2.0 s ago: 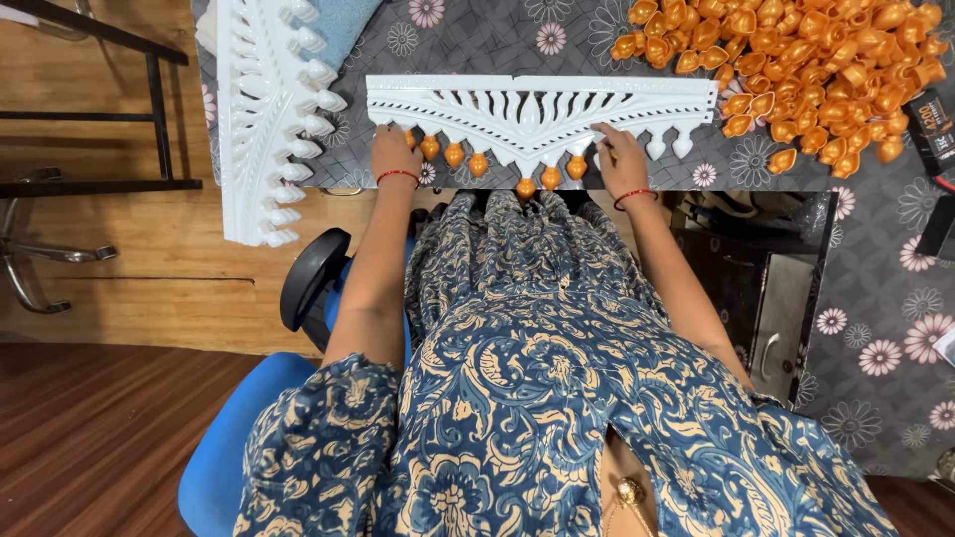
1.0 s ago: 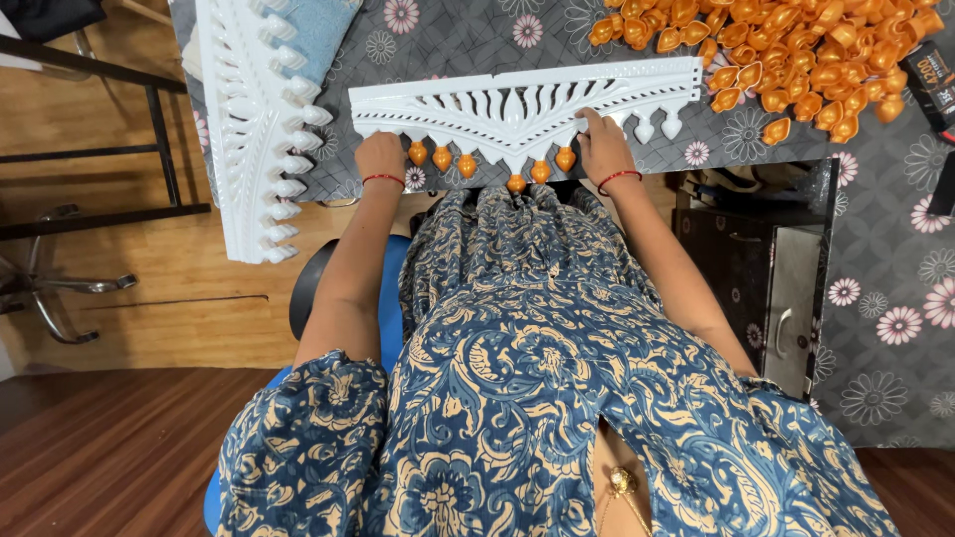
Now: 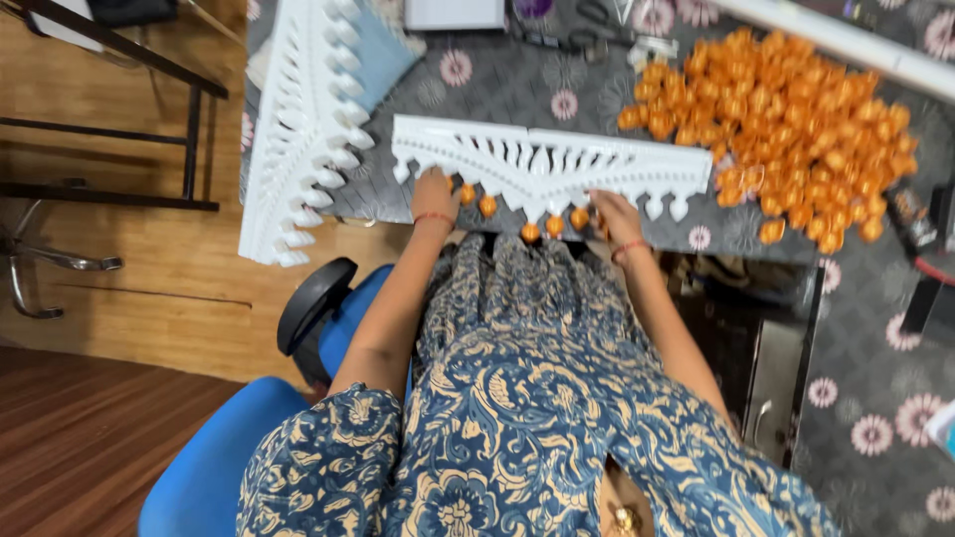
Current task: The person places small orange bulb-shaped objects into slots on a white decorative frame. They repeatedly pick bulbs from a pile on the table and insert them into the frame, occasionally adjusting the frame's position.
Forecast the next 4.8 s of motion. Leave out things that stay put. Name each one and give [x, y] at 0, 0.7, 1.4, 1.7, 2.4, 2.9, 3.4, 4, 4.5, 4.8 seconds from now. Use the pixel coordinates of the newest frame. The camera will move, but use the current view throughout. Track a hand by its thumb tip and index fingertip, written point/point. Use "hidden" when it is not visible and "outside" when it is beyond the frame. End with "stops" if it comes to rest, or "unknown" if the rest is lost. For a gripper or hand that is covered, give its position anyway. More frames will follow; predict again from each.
orange bulb: hidden hidden hidden hidden [452, 190] [550, 176] [604, 216] hidden hidden hidden
left hand: [466, 185]/[449, 164] [452, 173]/[448, 168] [454, 174]/[455, 173] [459, 182]/[456, 178] [463, 194]/[452, 183] [556, 187]/[554, 168] [511, 161]/[502, 162] [473, 176]/[465, 159] [472, 166]/[468, 154] [473, 175]/[463, 148]
right hand: [592, 192]/[589, 189] [596, 219]/[610, 176] [597, 213]/[616, 171] [595, 218]/[616, 172] [594, 219]/[617, 169] [607, 168]/[570, 189] [616, 184]/[593, 198] [587, 196]/[594, 171] [580, 208]/[590, 169] [579, 210]/[591, 171]

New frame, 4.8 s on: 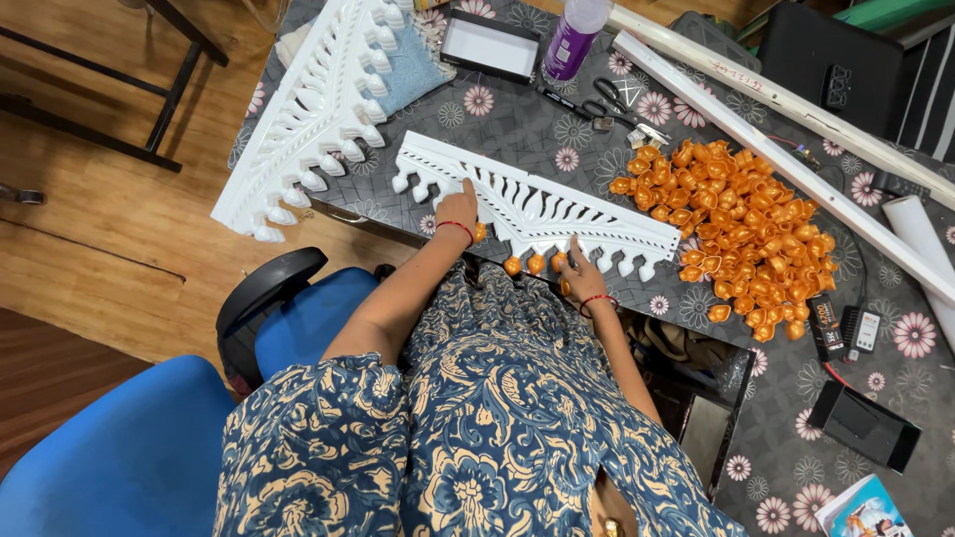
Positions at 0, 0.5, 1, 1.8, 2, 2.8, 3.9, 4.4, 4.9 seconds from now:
white decorative frame: [531, 207] [531, 203] [529, 202] [527, 206] [526, 204] [526, 181] [514, 142] stops
orange bulb: [566, 288] [565, 286] hidden hidden hidden [556, 252] [632, 275] [678, 209] [675, 203]
orange bulb: hidden hidden hidden hidden hidden hidden [634, 250] [690, 209] [666, 190]
left hand: [468, 204]/[465, 178] [469, 199]/[470, 179] [470, 193]/[474, 163] [462, 199]/[459, 178] [461, 191]/[455, 168] [486, 208]/[475, 176] [472, 210]/[459, 213] [422, 261]/[413, 255] [432, 237]/[414, 244]
right hand: [556, 259]/[573, 228] [554, 257]/[572, 224] [551, 257]/[568, 222] [552, 262]/[565, 228] [547, 258]/[565, 225] [554, 220]/[559, 206] [657, 246]/[639, 234] [709, 209]/[694, 194] [671, 207]/[679, 189]

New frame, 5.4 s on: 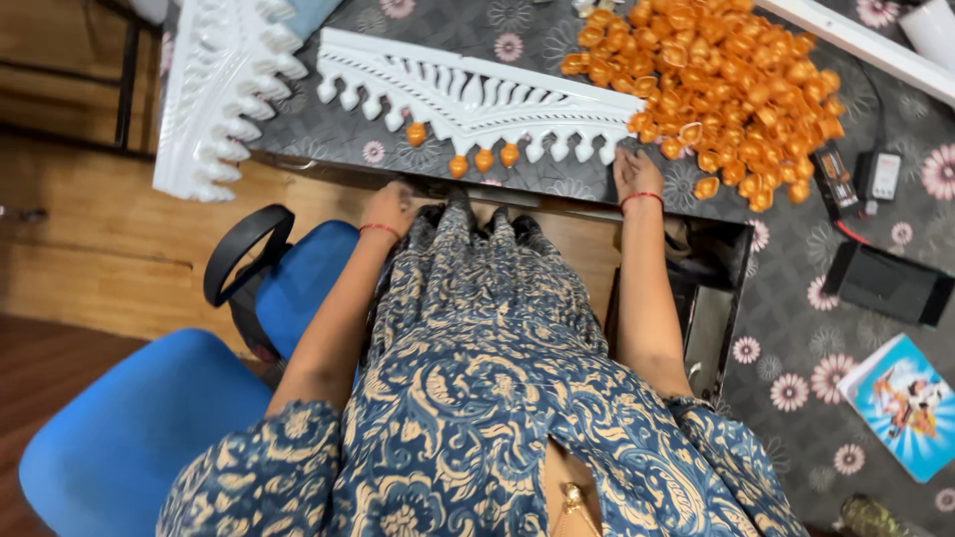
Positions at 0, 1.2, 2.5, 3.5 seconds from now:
left hand: [417, 201]/[409, 186] [420, 118]/[411, 87] [481, 121]/[480, 96] [480, 169]/[468, 158]
right hand: [628, 144]/[636, 133] [462, 140]/[436, 104] [485, 83]/[464, 95] [479, 151]/[486, 123]

